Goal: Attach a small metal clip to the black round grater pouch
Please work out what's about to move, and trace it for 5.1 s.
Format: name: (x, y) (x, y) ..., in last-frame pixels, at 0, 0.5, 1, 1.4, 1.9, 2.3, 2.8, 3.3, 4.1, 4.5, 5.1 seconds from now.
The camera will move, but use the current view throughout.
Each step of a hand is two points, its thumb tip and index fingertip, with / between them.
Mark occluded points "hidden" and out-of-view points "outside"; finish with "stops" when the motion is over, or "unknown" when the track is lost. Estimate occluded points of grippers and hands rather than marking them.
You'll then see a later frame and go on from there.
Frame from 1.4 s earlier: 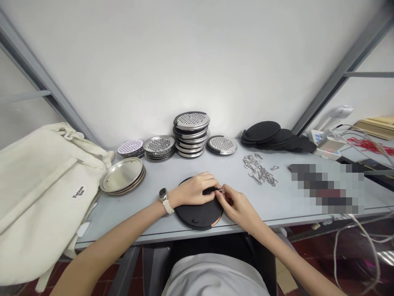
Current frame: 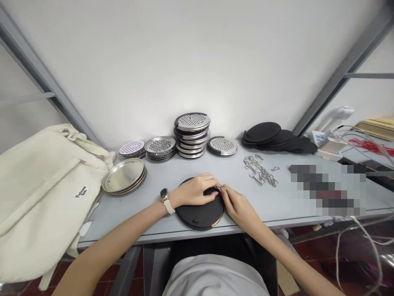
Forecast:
left hand: (216, 193)/(222, 191) (216, 193)/(221, 192) (216, 193)/(221, 192) (216, 193)/(221, 192) (216, 193)/(222, 191) (216, 193)/(221, 191) (216, 193)/(221, 188) (217, 192)/(216, 188) (217, 192)/(212, 190) stops

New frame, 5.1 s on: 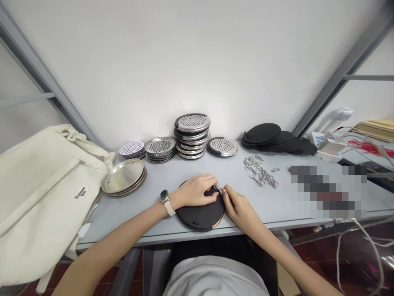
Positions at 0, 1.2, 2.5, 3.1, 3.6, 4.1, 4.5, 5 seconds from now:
left hand: (217, 193)/(212, 193) (216, 192)/(212, 193) (216, 192)/(220, 192) stops

